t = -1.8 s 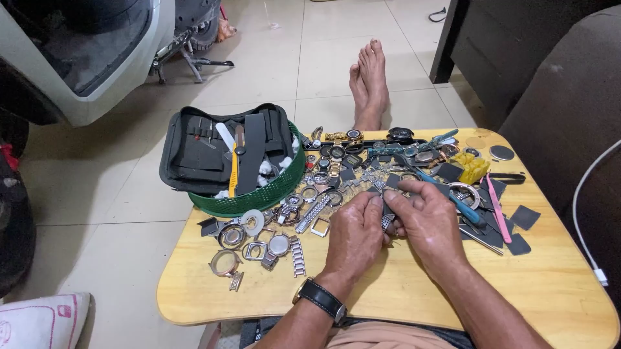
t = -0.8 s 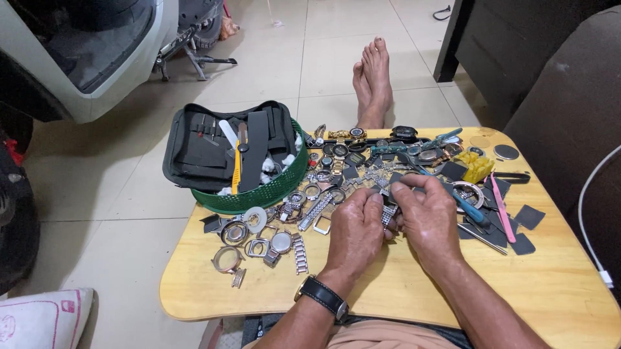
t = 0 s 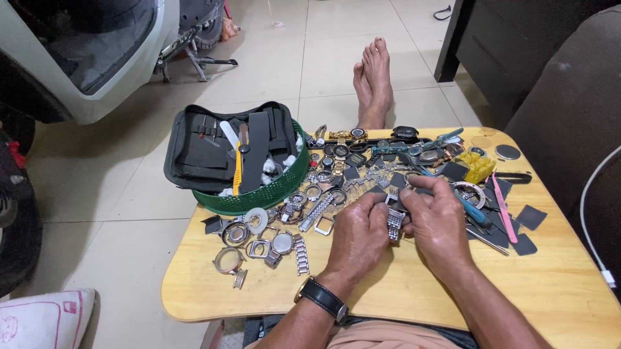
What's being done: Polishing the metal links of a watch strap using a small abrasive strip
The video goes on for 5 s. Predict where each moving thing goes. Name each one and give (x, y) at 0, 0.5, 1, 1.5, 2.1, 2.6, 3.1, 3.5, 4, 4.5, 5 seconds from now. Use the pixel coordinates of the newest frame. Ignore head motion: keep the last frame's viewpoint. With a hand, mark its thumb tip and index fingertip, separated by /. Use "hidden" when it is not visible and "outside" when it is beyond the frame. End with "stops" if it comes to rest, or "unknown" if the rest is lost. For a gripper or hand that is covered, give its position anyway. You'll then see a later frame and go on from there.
silver watch case with metal link strap: (395, 219) (392, 221) (391, 220) (392, 220) (392, 216) (392, 216) (389, 218) (393, 218) (390, 220) (409, 220) (397, 219)
small dark grey abrasive strip: (403, 203) (398, 202) (394, 198) (397, 207) (392, 201) (392, 199) (387, 203) (392, 197) (387, 203) (399, 203) (398, 206)
left hand: (381, 206)/(393, 200) (379, 201)/(385, 193) (378, 201)/(382, 196) (378, 202)/(380, 199) (374, 199)/(374, 196) (374, 200)/(377, 194) (375, 200)/(374, 191) (380, 202)/(382, 194) (374, 201)/(376, 192) (387, 190)/(387, 176) (389, 207)/(385, 218)
right hand: (404, 193)/(411, 181) (401, 193)/(407, 183) (396, 202)/(401, 186) (395, 199)/(389, 186) (394, 198)/(396, 186) (396, 195)/(398, 184) (387, 202)/(394, 185) (395, 193)/(400, 182) (387, 204)/(391, 187) (401, 192)/(400, 176) (399, 195)/(401, 182)

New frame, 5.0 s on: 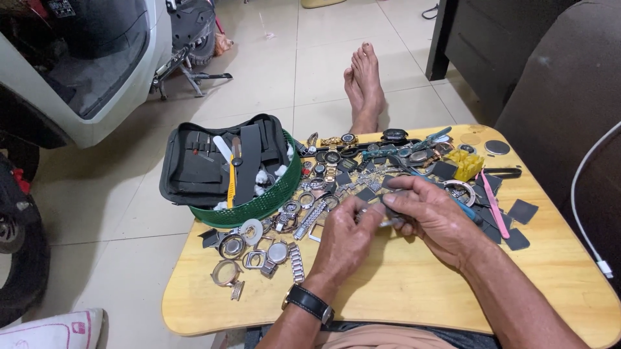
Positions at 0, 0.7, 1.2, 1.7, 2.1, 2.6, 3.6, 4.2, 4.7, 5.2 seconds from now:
silver watch case with metal link strap: (388, 221) (383, 215) (380, 212) (384, 217) (381, 218) (385, 214) (379, 212) (381, 211) (386, 218) (384, 216)
small dark grey abrasive strip: (389, 208) (393, 217) (383, 204) (385, 204) (385, 204) (391, 195) (384, 197) (388, 195) (384, 200) (392, 208)
left hand: (379, 210)/(377, 220) (370, 203)/(376, 225) (365, 199)/(376, 216) (370, 204)/(377, 220) stops

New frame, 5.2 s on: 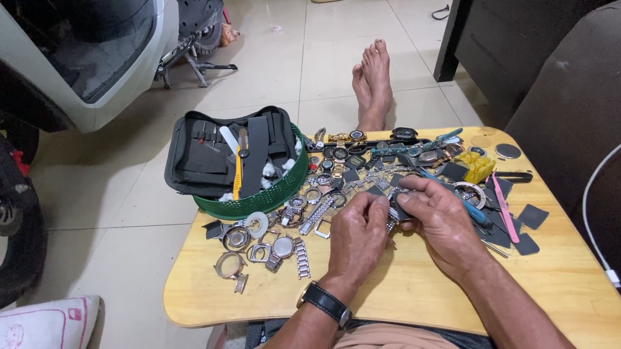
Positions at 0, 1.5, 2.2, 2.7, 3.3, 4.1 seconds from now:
silver watch case with metal link strap: (393, 214) (387, 201) (386, 203) (386, 211) stops
small dark grey abrasive strip: (400, 207) (398, 221) (401, 220) (403, 217) (413, 219) (411, 240)
left hand: (379, 200)/(389, 211) (368, 193)/(373, 202) (371, 194)/(375, 203) (367, 196)/(371, 205) (364, 195)/(370, 207) (373, 197)/(378, 207)
right hand: (400, 198)/(400, 182) (390, 212)/(397, 184) (391, 210)/(398, 185) (403, 207)/(409, 189) (409, 196)/(413, 186) (394, 203)/(408, 171)

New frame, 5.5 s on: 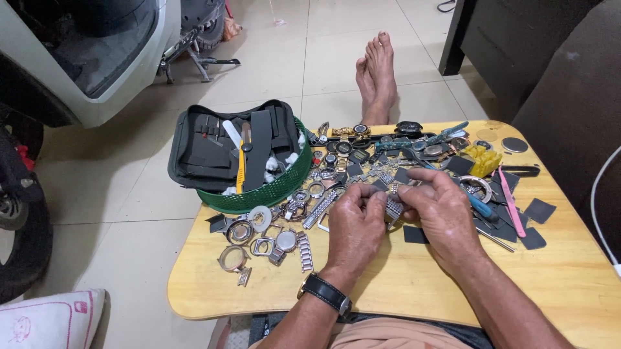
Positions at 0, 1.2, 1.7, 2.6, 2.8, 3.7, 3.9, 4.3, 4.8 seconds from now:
silver watch case with metal link strap: (393, 207) (388, 199) (386, 204) (353, 186) (348, 185) (400, 210) stops
small dark grey abrasive strip: (414, 235) (414, 235) (414, 235) (412, 236) (412, 234) (400, 195) (403, 196) (400, 190) (398, 193)
left hand: (381, 196)/(384, 197) (372, 188)/(377, 190) (364, 189)/(368, 180) (348, 182)/(353, 186) (341, 182)/(346, 183) (388, 207)/(400, 200) (388, 206)/(395, 205) (387, 206)/(396, 206) (383, 203)/(392, 204)
right hand: (402, 190)/(411, 174) (382, 212)/(388, 187) (400, 191)/(405, 179) (414, 240)/(419, 233) (415, 235)/(415, 224) (406, 191)/(412, 184) (405, 195)/(412, 183) (406, 188)/(411, 179) (403, 194)/(406, 179)

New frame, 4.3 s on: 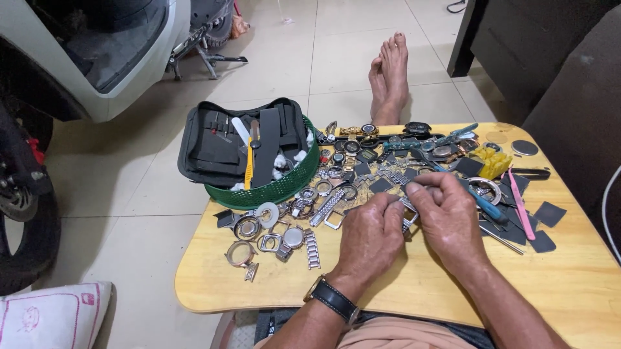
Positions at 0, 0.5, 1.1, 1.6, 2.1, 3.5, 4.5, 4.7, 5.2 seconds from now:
silver watch case with metal link strap: (408, 212) (404, 210) (400, 210) (405, 210) (403, 212) (403, 206) (402, 209) (401, 209) (396, 204)
left hand: (395, 207)/(404, 206) (391, 204)/(400, 205) (389, 199)/(392, 203) (389, 202)/(396, 209) (392, 207)/(393, 209) (397, 210)/(393, 201) (391, 206)/(391, 212) (392, 206)/(391, 213) (383, 203)/(386, 206)
right hand: (414, 189)/(419, 180) (410, 194)/(414, 180) (404, 193)/(415, 177) (410, 191)/(419, 181) (407, 198)/(413, 186) (416, 195)/(420, 180) (413, 201)/(416, 177) (409, 195)/(414, 180) (407, 201)/(407, 181)

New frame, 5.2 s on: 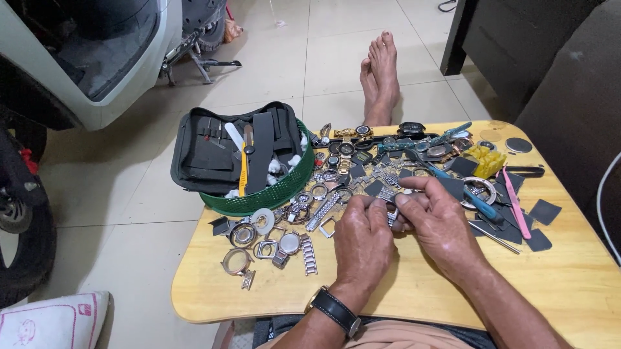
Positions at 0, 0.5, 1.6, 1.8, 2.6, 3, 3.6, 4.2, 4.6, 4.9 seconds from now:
silver watch case with metal link strap: (390, 207) (393, 205) (382, 203) (388, 208) (393, 222) (398, 223) (391, 219) (400, 209) (396, 214) (398, 220)
small dark grey abrasive strip: (399, 204) (407, 199) (393, 206) (397, 199) (397, 211) (397, 206) (391, 205) (408, 189) (405, 204) (402, 207)
left hand: (378, 205)/(380, 208) (382, 207)/(386, 206) (372, 204)/(380, 194) (372, 203)/(382, 196) (374, 200)/(384, 209) (389, 210)/(394, 208) (382, 205)/(390, 213) (391, 211)/(383, 197) (382, 206)/(389, 203) (382, 209)/(390, 211)
right hand: (401, 203)/(401, 183) (408, 195)/(412, 181) (394, 196)/(394, 188) (397, 191)/(398, 185) (397, 198)/(401, 193) (402, 199)/(403, 189) (397, 205)/(394, 190) (408, 192)/(408, 172) (404, 194)/(400, 181) (401, 200)/(400, 181)

